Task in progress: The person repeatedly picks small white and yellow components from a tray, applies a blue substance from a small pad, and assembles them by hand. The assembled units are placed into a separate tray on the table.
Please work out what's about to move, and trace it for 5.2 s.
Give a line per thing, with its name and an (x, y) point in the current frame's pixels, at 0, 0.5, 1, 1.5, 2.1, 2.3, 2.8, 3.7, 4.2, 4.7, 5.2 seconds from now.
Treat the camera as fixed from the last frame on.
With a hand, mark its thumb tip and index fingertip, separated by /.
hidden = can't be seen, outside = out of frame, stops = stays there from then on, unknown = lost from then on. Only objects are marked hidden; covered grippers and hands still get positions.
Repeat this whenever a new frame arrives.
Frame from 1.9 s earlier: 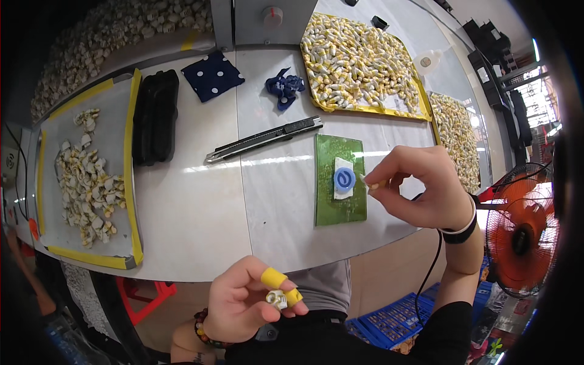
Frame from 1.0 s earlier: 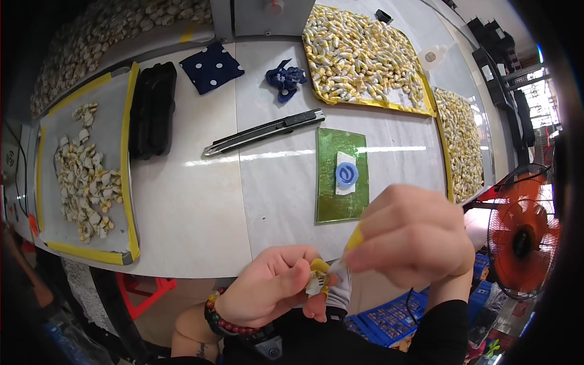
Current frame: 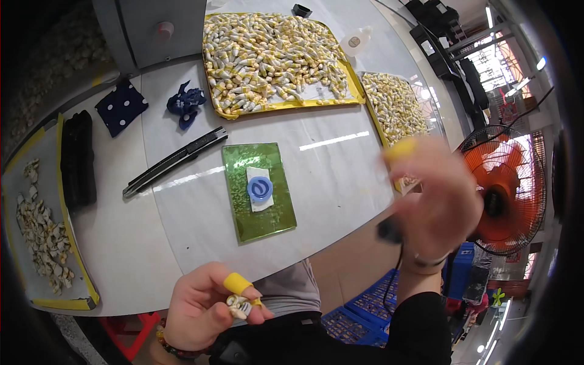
white and gold figurine torso: (241, 308) (239, 318) (240, 325) (232, 323) (252, 324) (258, 323) (262, 331) (253, 306) (251, 315) hidden hidden
small white and yellow figurine leg: (232, 301) (248, 328) (253, 331) (247, 333) (271, 327) (276, 326) (279, 332) (255, 319) (257, 322) hidden hidden
small white and yellow figurine leg: hidden hidden (302, 190) (286, 240) (260, 311) (258, 314) (261, 315) (264, 316) (265, 330) hidden hidden
left hand: (212, 306)/(246, 286) (219, 335)/(247, 300) (223, 347)/(249, 307) (241, 351)/(235, 305) (276, 336)/(242, 312) (273, 330)/(249, 311) (279, 333)/(253, 319) (266, 313)/(250, 288) (259, 332)/(260, 310) (67, 298)/(49, 289) (194, 331)/(197, 325)
right hand: (377, 184)/(372, 165) (401, 128)/(402, 123) (324, 184)/(314, 176) (287, 195)/(277, 186) (275, 300)/(268, 300) (267, 310)/(273, 308) (271, 313)/(279, 313) (270, 311)/(264, 305) (270, 327)/(262, 316) (325, 247)/(323, 230) (346, 188)/(346, 194)

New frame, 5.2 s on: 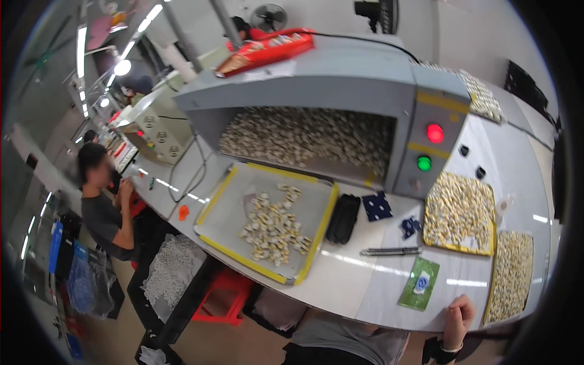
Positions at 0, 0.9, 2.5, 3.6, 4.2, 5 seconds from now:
white and gold figurine torso: hidden hidden hidden (331, 317) (348, 308) (357, 317)
left hand: (259, 353)/(266, 352) (272, 344)/(280, 344) (258, 340)/(273, 338) (332, 312)/(328, 313) (343, 302)/(348, 308) (351, 321)/(360, 312)
right hand: (455, 305)/(453, 310) (456, 300)/(456, 302) (443, 308)/(440, 308) (469, 272)/(475, 264) (454, 241)/(458, 242) (458, 250)/(458, 248)

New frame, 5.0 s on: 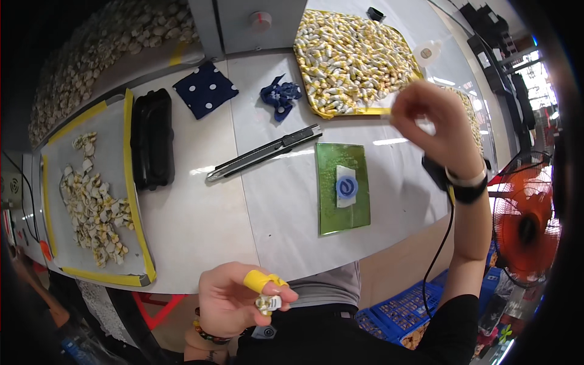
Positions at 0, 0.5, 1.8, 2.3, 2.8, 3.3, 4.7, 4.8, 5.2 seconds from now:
white and gold figurine torso: (268, 304) (262, 294) (314, 312) (273, 298) (275, 295) (281, 299) (309, 304) (311, 306) (316, 311)
small white and yellow figurine leg: (387, 117) (354, 188) hidden (260, 297) (262, 297) (271, 302) (323, 316) (327, 317) (334, 319)
small white and yellow figurine leg: hidden hidden hidden hidden hidden (352, 189) (337, 289) (335, 295) (333, 304)
left hand: (261, 324)/(268, 286) (235, 310)/(270, 276) (294, 301)/(333, 288) (255, 308)/(274, 285) (255, 305)/(275, 278) (261, 313)/(285, 281) (318, 315)/(308, 288) (320, 315)/(311, 290) (328, 315)/(315, 298)
right hand: (398, 118)/(397, 114) (382, 196)/(369, 189) (333, 296)/(322, 291) (483, 134)/(483, 128) (470, 141)/(464, 130) (377, 203)/(369, 193) (357, 276)/(350, 280) (357, 285)/(352, 286) (350, 302)/(354, 297)

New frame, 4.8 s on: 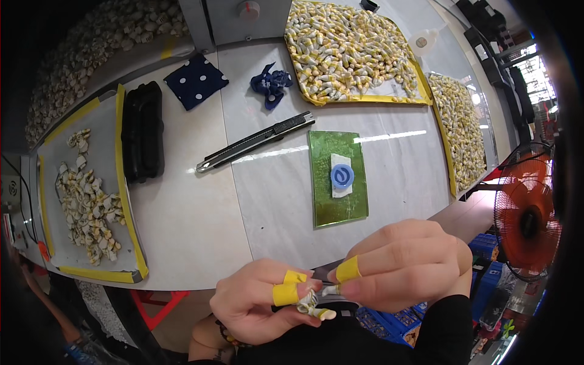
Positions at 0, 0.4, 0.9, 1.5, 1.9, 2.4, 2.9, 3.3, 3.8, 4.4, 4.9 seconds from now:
white and gold figurine torso: (307, 303) (312, 307) (318, 310) (310, 300) (308, 300) (315, 297) (110, 274) hidden hidden hidden hidden
small white and yellow figurine leg: (324, 314) (331, 316) (335, 316) (324, 310) (297, 311) (316, 308) (120, 285) hidden hidden hidden hidden
small white and yellow figurine leg: (330, 290) (329, 300) (326, 303) (323, 295) (311, 315) (328, 317) (125, 282) hidden hidden hidden hidden
left hand: (316, 312)/(306, 286) (325, 312)/(309, 293) (322, 309)/(310, 299) (324, 298)/(306, 278) (309, 312)/(306, 281) (317, 315)/(312, 296) (127, 282)/(109, 269) (76, 102)/(68, 86) (102, 265)/(96, 243) (291, 334)/(321, 306) (290, 334)/(318, 300)
right hand: (354, 279)/(348, 280) (348, 297)/(351, 292) (343, 305)/(347, 296) (341, 300)/(342, 292) (342, 307)/(336, 292) (333, 317)/(330, 304) (380, 284)/(378, 258) (392, 259)/(395, 246) (436, 170)/(441, 155) (402, 73)/(395, 64) (378, 182)/(376, 172)

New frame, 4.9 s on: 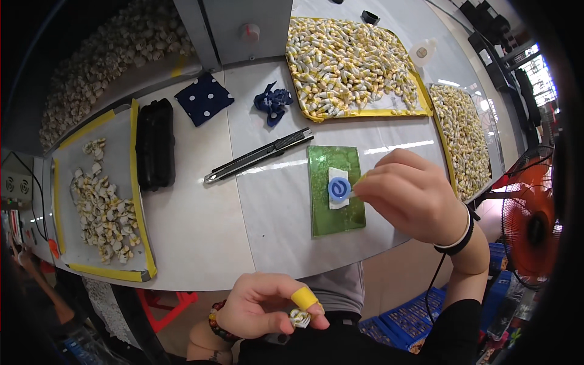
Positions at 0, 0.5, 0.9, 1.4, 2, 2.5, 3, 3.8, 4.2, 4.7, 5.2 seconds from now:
white and gold figurine torso: (299, 318) (299, 299) (312, 301) (314, 314) (298, 301) (291, 310) (288, 310) (271, 307) (277, 306) (306, 310) (311, 312)
small white and yellow figurine leg: (351, 193) (335, 235) (312, 282) (302, 289) (291, 296) (288, 306) (287, 313) (266, 309) (278, 317) (323, 316) (326, 316)
small white and yellow figurine leg: hidden hidden hidden hidden hidden hidden hidden (343, 189) (337, 189) (318, 298) (315, 298)
left hand: (281, 334)/(311, 305) (271, 297)/(312, 288) (290, 287)/(323, 297) (301, 300)/(328, 303) (285, 300)/(304, 291) (266, 315)/(303, 302) (264, 318)/(302, 303) (249, 320)/(287, 298) (274, 320)/(285, 290) (318, 315)/(300, 294) (323, 314)/(305, 297)
right hand: (373, 194)/(370, 185) (365, 209)/(352, 196) (334, 275)/(324, 277) (327, 304)/(325, 284) (470, 132)/(469, 123) (468, 132)/(467, 130) (438, 168)/(418, 162) (368, 192)/(357, 187) (363, 200)/(354, 195) (329, 293)/(338, 291) (328, 304)/(331, 295)

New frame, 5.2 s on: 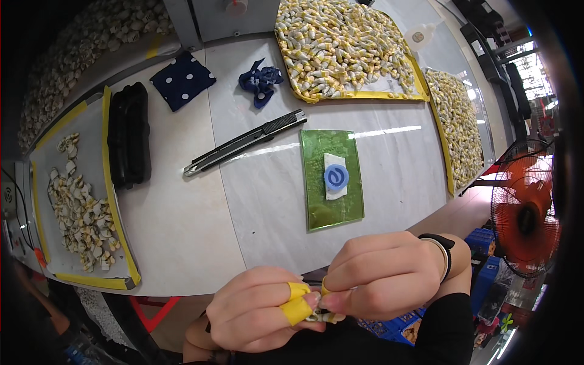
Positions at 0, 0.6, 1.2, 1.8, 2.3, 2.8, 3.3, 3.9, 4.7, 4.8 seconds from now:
white and gold figurine torso: (315, 315) (308, 296) (309, 296) hidden hidden hidden hidden hidden hidden hidden
small white and yellow figurine leg: (332, 318) (311, 318) (308, 307) hidden hidden hidden hidden hidden hidden hidden
small white and yellow figurine leg: (321, 302) (322, 308) (321, 319) hidden hidden hidden hidden hidden hidden hidden
white and gold figurine torso: hidden hidden hidden hidden hidden hidden (264, 326) (274, 332) (314, 306) (318, 308)
left hand: (327, 314)/(309, 301) (319, 305)/(300, 278) (314, 318)/(313, 300) (64, 173)/(57, 157) (66, 78)/(61, 69) outside (265, 344)/(264, 314) (269, 358)/(282, 318) (285, 302)/(326, 300) (291, 301)/(333, 299)
right hand: (335, 307)/(338, 298) (336, 305)/(335, 297) (326, 322)/(315, 309) (377, 290)/(377, 269) (405, 266)/(413, 255) (395, 85)/(390, 76) (392, 135)/(381, 123) (362, 185)/(352, 177) (343, 277)/(335, 278) (338, 283)/(329, 288)

